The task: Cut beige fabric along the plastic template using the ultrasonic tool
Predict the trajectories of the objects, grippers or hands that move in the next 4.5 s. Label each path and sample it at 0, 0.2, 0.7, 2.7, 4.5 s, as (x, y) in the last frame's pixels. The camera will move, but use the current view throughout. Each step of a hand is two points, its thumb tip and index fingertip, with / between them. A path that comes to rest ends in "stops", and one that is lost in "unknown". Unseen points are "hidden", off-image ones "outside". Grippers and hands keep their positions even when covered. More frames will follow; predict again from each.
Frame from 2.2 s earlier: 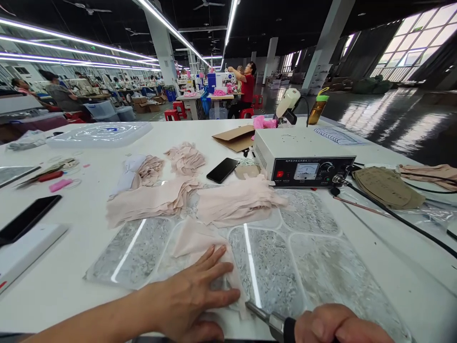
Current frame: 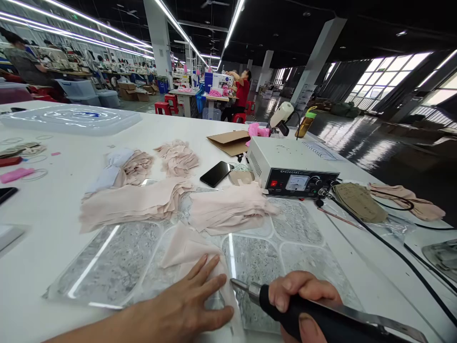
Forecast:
black handheld ultrasonic tool: (321, 317) (322, 314) (337, 324) (312, 304) (344, 330)
single beige fabric piece: (200, 253) (199, 252) (200, 250) (199, 250) (218, 267)
left hand: outside/(235, 314) (196, 340)/(234, 314) (207, 322)/(234, 313) (215, 328)/(231, 289) (216, 262)/(222, 263)
right hand: (308, 307)/(305, 299) (299, 300)/(298, 292) (311, 311)/(307, 296) (299, 299)/(302, 288) (324, 310)/(325, 299)

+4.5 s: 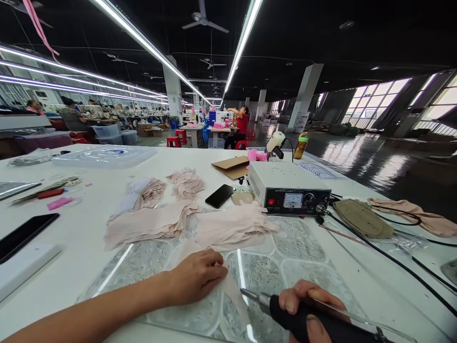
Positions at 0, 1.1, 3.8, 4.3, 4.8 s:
black handheld ultrasonic tool: (325, 321) (280, 282) outside outside outside
single beige fabric piece: (223, 281) (212, 279) (240, 282) (248, 279) (255, 276)
left hand: (221, 275)/(227, 277) (220, 280)/(227, 282) (239, 279)/(246, 281) unknown
right hand: (309, 305)/(309, 295) (269, 270)/(272, 260) (362, 339)/(363, 326) outside outside

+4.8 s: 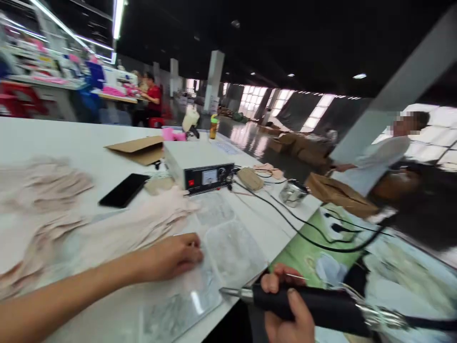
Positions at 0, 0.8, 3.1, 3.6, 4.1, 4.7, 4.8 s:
black handheld ultrasonic tool: (318, 306) (260, 311) hidden hidden hidden (258, 300) (258, 300)
single beige fabric piece: (179, 276) (172, 292) (182, 261) stops
left hand: (188, 267)/(195, 273) (190, 280)/(192, 283) (192, 290)/(191, 293) stops
right hand: (293, 294)/(287, 281) (272, 300)/(269, 288) unknown

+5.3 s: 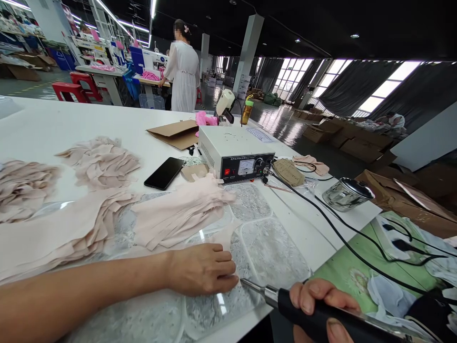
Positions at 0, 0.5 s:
black handheld ultrasonic tool: (323, 319) (332, 327)

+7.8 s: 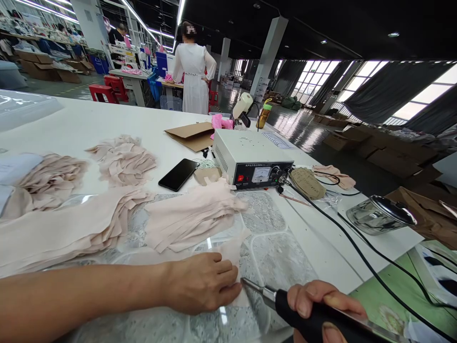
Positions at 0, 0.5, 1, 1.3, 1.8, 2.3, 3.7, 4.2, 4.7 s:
black handheld ultrasonic tool: (320, 322) (349, 332) outside outside outside outside hidden hidden hidden
single beige fabric piece: (230, 265) (228, 260) (229, 267) (230, 264) (229, 266) (232, 275) (219, 303) stops
left hand: (230, 291)/(238, 285) (227, 290)/(240, 287) (223, 293)/(244, 295) (222, 289)/(244, 291) (214, 281)/(245, 287) (205, 286)/(232, 289) (207, 294)/(236, 292) (207, 295)/(236, 288) (213, 298)/(236, 287)
right hand: (333, 319)/(332, 308) (334, 315)/(333, 310) outside outside outside outside unknown

